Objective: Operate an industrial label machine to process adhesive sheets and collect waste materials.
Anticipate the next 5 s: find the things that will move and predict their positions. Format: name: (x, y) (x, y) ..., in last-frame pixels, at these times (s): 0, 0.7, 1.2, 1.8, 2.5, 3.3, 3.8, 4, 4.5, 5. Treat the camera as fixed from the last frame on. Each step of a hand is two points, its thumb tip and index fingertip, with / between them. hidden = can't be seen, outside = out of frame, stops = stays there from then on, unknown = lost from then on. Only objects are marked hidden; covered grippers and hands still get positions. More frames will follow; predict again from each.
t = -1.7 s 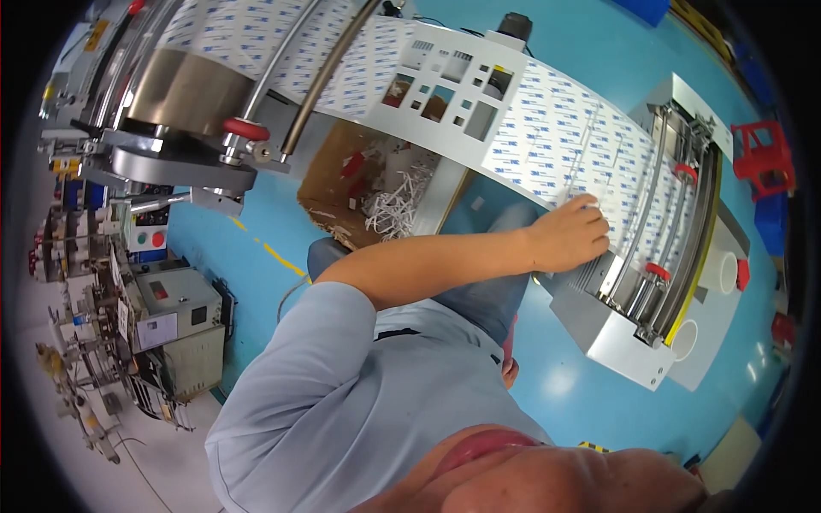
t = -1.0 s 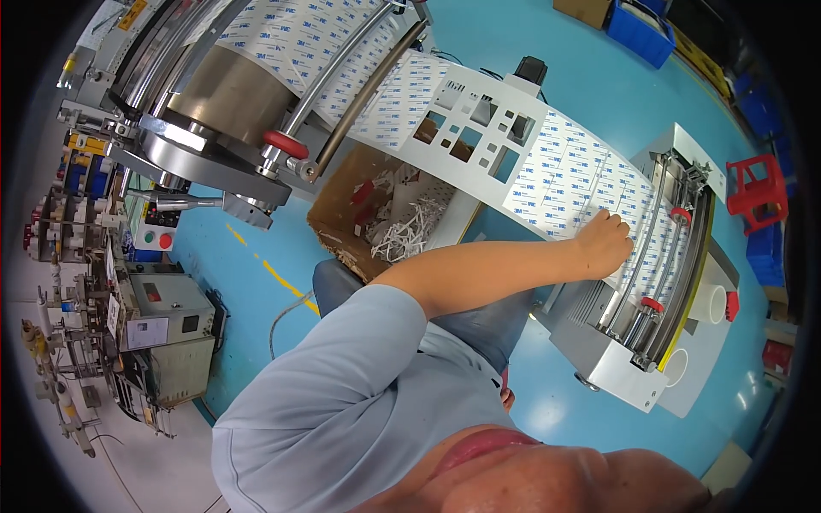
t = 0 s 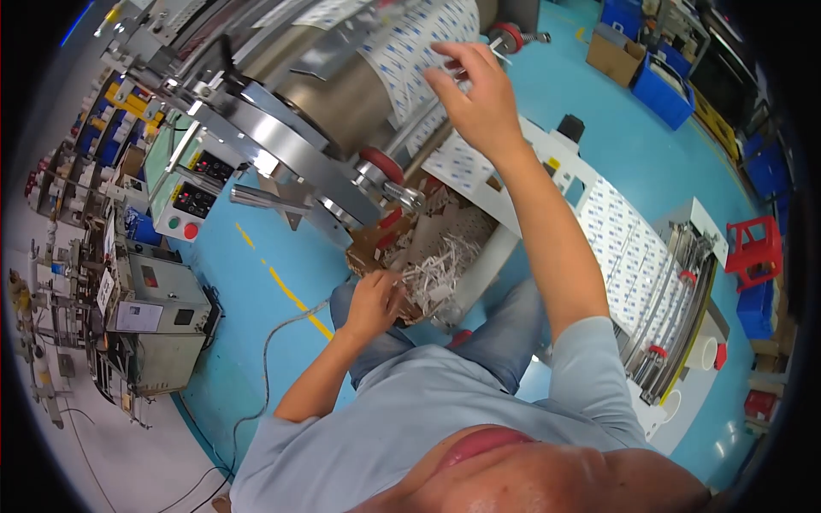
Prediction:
thin white waste strip: hidden hidden (480, 45) (472, 77) (468, 75) (447, 80) (463, 84) (462, 69) (451, 70) (460, 74)
left hand: (401, 292)/(399, 279) (347, 284)/(344, 275) (353, 288)/(350, 279) (361, 294)/(358, 287) (395, 304)/(394, 297) (449, 111)/(459, 95) (479, 56)/(482, 53) (470, 39)/(470, 36) (454, 52)/(449, 52) (451, 57)/(450, 53)
right hand: (437, 80)/(445, 58) (393, 59)/(396, 56) (472, 67)/(479, 59) (493, 48)/(495, 57) (496, 46)/(494, 51) (475, 70)/(481, 60) (467, 68)/(467, 64) (466, 67)/(467, 66) (465, 63)/(464, 63) (471, 85)/(466, 81)

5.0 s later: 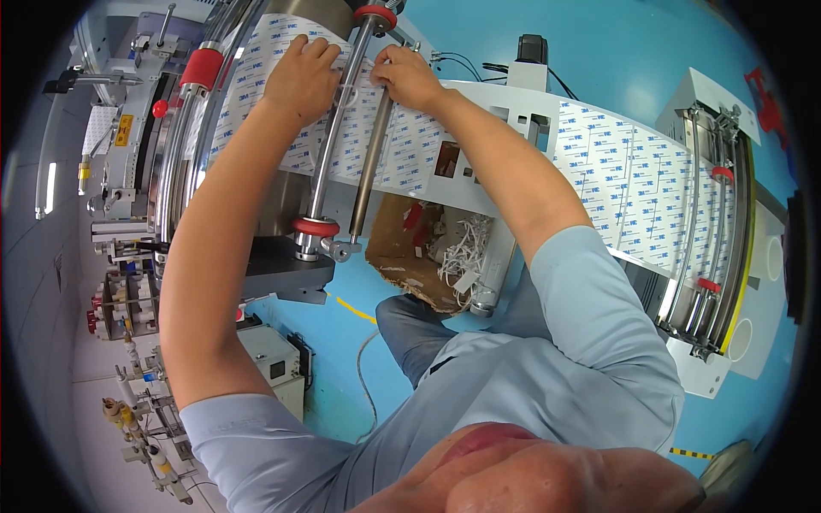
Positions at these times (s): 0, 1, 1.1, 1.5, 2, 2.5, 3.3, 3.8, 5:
thin white waste strip: (358, 82) (370, 103) (370, 104) (364, 104) (367, 88) stops
left hand: (327, 81)/(328, 75) (313, 134)/(307, 126) (313, 135)/(308, 127) (326, 102)/(325, 98) (331, 81)/(330, 65) (338, 52)/(331, 41) (340, 46)/(344, 16) (329, 73)/(342, 34) (338, 61)/(336, 39)
right hand: (383, 79)/(375, 78) (381, 108)/(376, 104) (379, 108)/(374, 102) (368, 112)/(369, 90) (367, 95)/(374, 94) (357, 89)/(363, 87) (357, 77)/(353, 78) (360, 80)/(356, 78) (363, 77)/(360, 77)

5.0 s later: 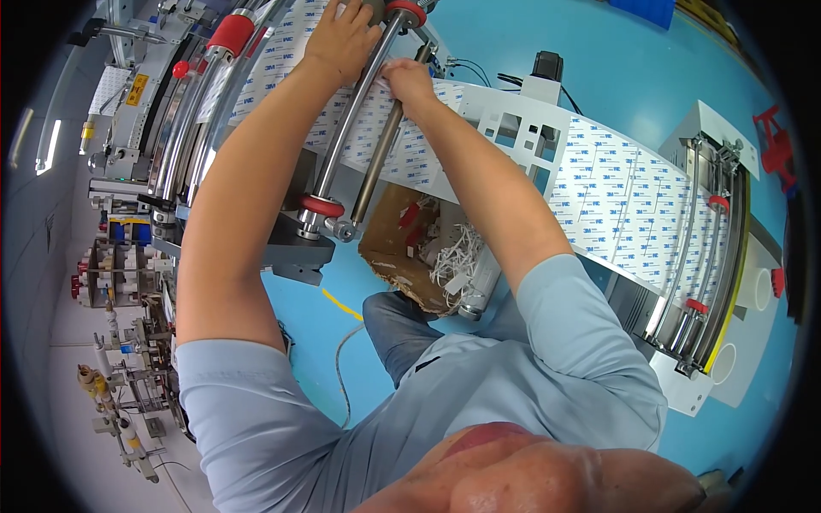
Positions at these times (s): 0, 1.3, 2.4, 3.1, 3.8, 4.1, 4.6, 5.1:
thin white waste strip: (382, 77) (406, 91) (460, 71) (402, 80) stops
left hand: (364, 49)/(366, 28) (309, 147)/(310, 141) (302, 167)/(313, 146) (304, 163)/(316, 143) (310, 176)/(324, 140) (310, 178)/(325, 136) (305, 166)/(322, 140) (323, 141)/(331, 127)
right hand: (384, 69)/(381, 69) (435, 126)/(414, 110) (462, 86)/(487, 72) (366, 150)/(368, 140) (351, 156)/(365, 166) (353, 148)/(360, 159) (365, 154)/(374, 160) (410, 105)/(422, 108)

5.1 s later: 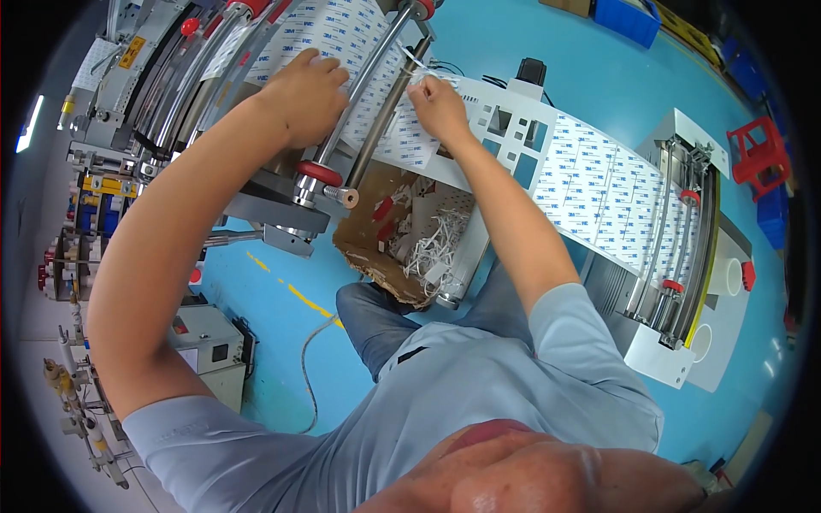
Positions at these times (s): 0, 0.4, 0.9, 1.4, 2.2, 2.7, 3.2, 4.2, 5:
thin white waste strip: (416, 63) (417, 57) (423, 65) (416, 55) (416, 50) (414, 49) (407, 38) (406, 36) hidden
left hand: (326, 111)/(335, 100) (368, 61)/(371, 58) (359, 63)/(357, 58) (363, 68)/(358, 65) (347, 67)/(366, 41) (369, 37)/(381, 20) stops
right hand: (409, 90)/(418, 95) (431, 62)/(433, 70) (438, 50)/(431, 54) (402, 59)/(416, 54) (438, 53)/(438, 47) (434, 45)/(417, 43) (402, 42)/(403, 39) (391, 40)/(390, 38) (397, 36)/(389, 38)

